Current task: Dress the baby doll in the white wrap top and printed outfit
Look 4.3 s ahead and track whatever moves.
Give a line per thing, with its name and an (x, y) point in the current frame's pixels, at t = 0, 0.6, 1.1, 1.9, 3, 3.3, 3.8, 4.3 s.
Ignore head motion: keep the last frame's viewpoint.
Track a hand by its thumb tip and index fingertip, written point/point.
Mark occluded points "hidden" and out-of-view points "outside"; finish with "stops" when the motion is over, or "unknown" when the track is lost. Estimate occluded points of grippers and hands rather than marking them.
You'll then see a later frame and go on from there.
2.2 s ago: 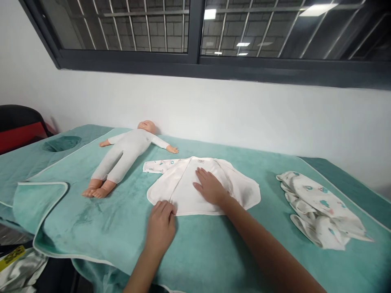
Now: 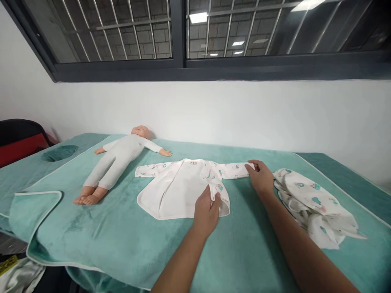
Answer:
left hand: (218, 192)/(222, 189) (221, 194)/(222, 184) (233, 206)/(234, 196) (233, 213)/(242, 203) (232, 210)/(237, 204) (229, 215)/(232, 217) (183, 179)/(180, 172) (182, 178)/(183, 172)
right hand: (247, 166)/(248, 163) (227, 171)/(222, 164) (232, 167)/(230, 162) (237, 166)/(234, 163) (231, 166)/(230, 167) (205, 181)/(200, 174) (198, 183)/(202, 171) (191, 172)/(195, 163)

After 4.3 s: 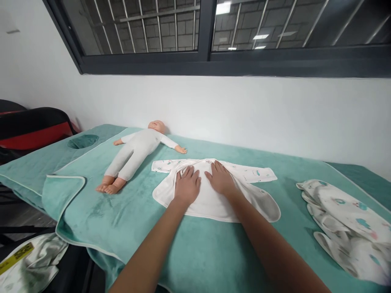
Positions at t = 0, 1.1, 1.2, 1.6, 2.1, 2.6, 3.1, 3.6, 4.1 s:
left hand: (199, 178)/(200, 171) (179, 219)/(183, 216) (178, 219)/(182, 218) (178, 220)/(180, 222) (178, 220)/(181, 218) stops
right hand: (207, 172)/(211, 164) (199, 232)/(190, 213) (212, 232)/(203, 214) (257, 227)/(246, 220) (253, 218)/(250, 227) (256, 220)/(249, 225) (191, 178)/(200, 167) (189, 173)/(191, 164) (179, 189)/(179, 178)

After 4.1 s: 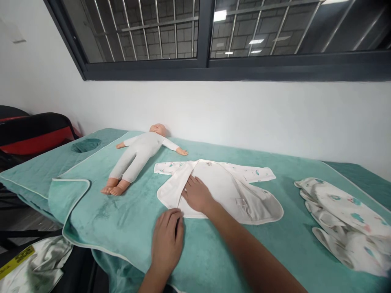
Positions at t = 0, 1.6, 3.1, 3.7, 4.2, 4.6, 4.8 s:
baby doll with white cloth body: (142, 150) hidden (214, 182) (216, 180) (219, 184) (219, 180) (217, 179)

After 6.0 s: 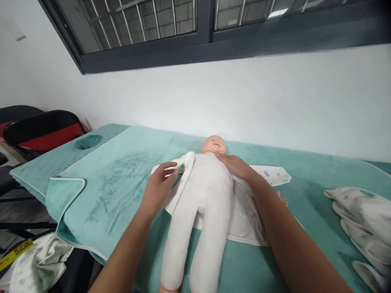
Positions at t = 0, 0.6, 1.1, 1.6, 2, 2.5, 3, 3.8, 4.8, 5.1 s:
baby doll with white cloth body: (206, 186) (204, 188) (204, 188) (204, 188) (204, 188) (204, 188) (204, 188) (198, 187) (199, 186) (202, 193)
white baby wrap top: (215, 197) (212, 195) (215, 198) (216, 196) (218, 198) (218, 198) (218, 198) (222, 197) (225, 188) (215, 187)
left hand: (179, 172)/(179, 167) (185, 175)/(181, 182) (195, 189)/(199, 191) (213, 162)/(211, 163) (215, 190)/(214, 174) (196, 209)/(201, 205) (212, 198)/(216, 202) (239, 173)/(247, 171) (229, 156)/(235, 157) (212, 151)/(218, 153)
right hand: (216, 154)/(217, 163) (212, 155)/(210, 159) (213, 155)/(211, 160) (213, 155)/(210, 161) (213, 155)/(212, 164) (245, 184)/(245, 181) (272, 167)/(260, 170) (250, 173)/(248, 170) (249, 189)/(242, 171) (224, 205)/(217, 201)

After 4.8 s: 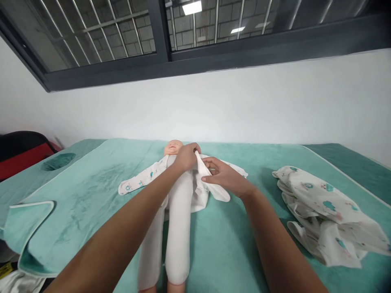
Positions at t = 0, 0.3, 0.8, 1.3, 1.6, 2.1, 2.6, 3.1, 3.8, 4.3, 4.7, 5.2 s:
white baby wrap top: (183, 181) (175, 181) (170, 186) (173, 184) (171, 184) (172, 181) (161, 182) (155, 183) (137, 194) (133, 195) stops
white printed baby pants: (326, 214) (326, 214) (326, 214) (326, 214) (326, 214) (326, 214) (326, 214) (326, 214) (326, 214) (324, 210) (187, 251) (82, 287)
left hand: (194, 155)/(200, 155) (179, 152)/(184, 154) (179, 157)/(177, 154) (168, 158)/(169, 154) (174, 150)/(175, 147) (137, 185)/(138, 173) (126, 177)/(127, 168) (123, 178)/(125, 175) (150, 214)/(152, 202) (152, 232)/(156, 234) (155, 233)/(174, 219) (86, 219)/(114, 196)
right hand: (203, 179)/(200, 165) (182, 195)/(177, 193) (199, 179)/(203, 189) (204, 168)/(202, 169) (197, 175)/(191, 167) (175, 207)/(187, 199) (186, 191)/(194, 200) (191, 202)/(195, 204) (205, 226)/(205, 216) (305, 230)/(314, 225) (200, 263)/(199, 257) outside/(91, 288)

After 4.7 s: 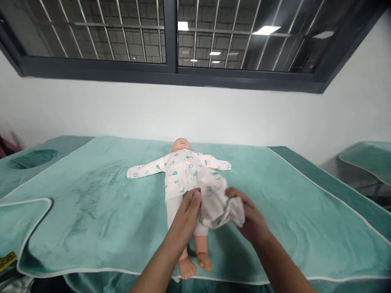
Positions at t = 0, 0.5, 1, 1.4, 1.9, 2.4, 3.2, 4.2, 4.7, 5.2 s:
white printed baby pants: (218, 202) (161, 224) (141, 221) (141, 214) (141, 270) (166, 237) (165, 219) (194, 277) (192, 269) (189, 250)
left hand: (197, 193)/(202, 188) (149, 186)/(153, 175) (138, 180)/(148, 167) (135, 170)/(134, 164) (154, 184)/(144, 195) (158, 175)/(166, 165) (172, 208)/(180, 194) (194, 264)/(197, 252) (204, 249)/(210, 234) (196, 215)/(201, 204)
right hand: (230, 203)/(227, 203) (182, 223)/(171, 221) (163, 196)/(150, 185) (156, 198)/(168, 196) outside/(175, 280) (171, 221)/(161, 217) (187, 189)/(175, 184) (205, 270)/(194, 248) (208, 240)/(202, 230) (208, 225)/(206, 212)

